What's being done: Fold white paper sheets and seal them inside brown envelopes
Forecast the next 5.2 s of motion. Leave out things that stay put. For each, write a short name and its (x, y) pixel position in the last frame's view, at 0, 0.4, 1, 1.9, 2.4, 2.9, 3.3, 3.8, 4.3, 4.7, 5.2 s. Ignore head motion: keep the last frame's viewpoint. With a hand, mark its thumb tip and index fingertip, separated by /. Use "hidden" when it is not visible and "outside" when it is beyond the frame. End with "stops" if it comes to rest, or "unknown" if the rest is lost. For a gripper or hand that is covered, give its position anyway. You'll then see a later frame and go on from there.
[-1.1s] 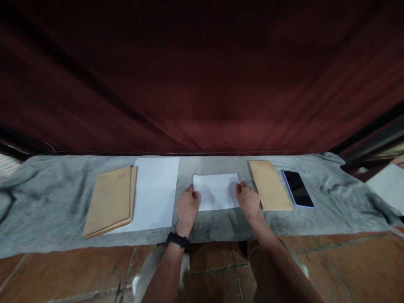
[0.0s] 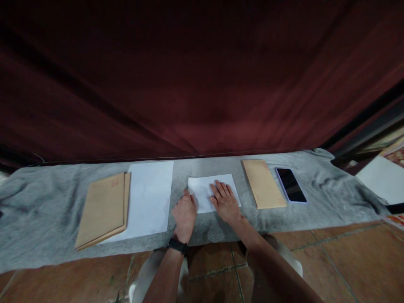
left hand: (189, 197)/(186, 195) (214, 196)/(210, 184) (202, 202)/(197, 189) (207, 198)/(201, 186) (194, 208)/(190, 194) (216, 217)/(215, 202) (209, 194)/(210, 182) (207, 193)/(204, 181) (199, 196)/(192, 184) (202, 195)/(198, 181) (209, 193)/(209, 181)
right hand: (211, 198)/(211, 186) (214, 199)/(211, 187) (226, 196)/(226, 185) (224, 194)/(224, 183) (234, 197)/(236, 186) (221, 206)/(218, 195) (213, 192)/(210, 182) (219, 190)/(219, 179) (226, 190)/(228, 179) (223, 190)/(224, 178) (213, 191)/(212, 181)

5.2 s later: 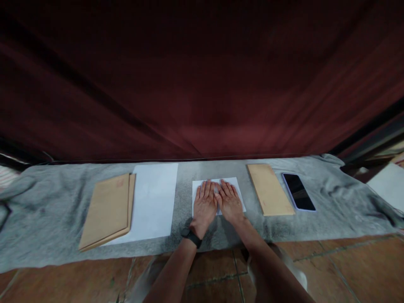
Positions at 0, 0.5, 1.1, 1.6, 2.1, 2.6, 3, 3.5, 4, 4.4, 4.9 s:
folded white paper sheet: (217, 196) (216, 196) (217, 196) (218, 196) (217, 196) (216, 196) (217, 197) (222, 197) (227, 202) (227, 212) (226, 213)
left hand: (214, 197)/(214, 184) (210, 199)/(207, 186) (200, 204)/(196, 192) (201, 208)/(201, 195) (215, 198)/(216, 185) (213, 200)/(210, 188) (210, 205)/(205, 192) (224, 218)/(223, 202) (222, 224)/(231, 211) (207, 231)/(221, 220) (216, 233)/(219, 227)
right hand: (217, 195)/(217, 184) (228, 195)/(228, 184) (237, 195)/(239, 185) (239, 197)/(238, 190) (221, 196)/(219, 186) (235, 195)/(237, 184) (237, 195)/(236, 196) (242, 198)/(243, 201) (241, 218)/(240, 214) (244, 240)/(244, 230) (247, 225)/(244, 219)

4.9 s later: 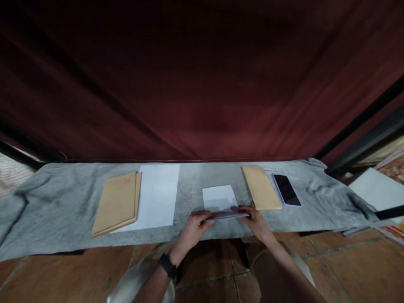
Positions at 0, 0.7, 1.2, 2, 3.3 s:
left hand: (213, 222)/(216, 218) (208, 223)/(216, 221) (208, 212)/(209, 217) (205, 202)/(204, 204) (205, 197)/(202, 199)
right hand: (240, 216)/(238, 212) (240, 219)/(235, 217) (238, 208)/(235, 212) (234, 200)/(235, 206) (233, 194)/(237, 194)

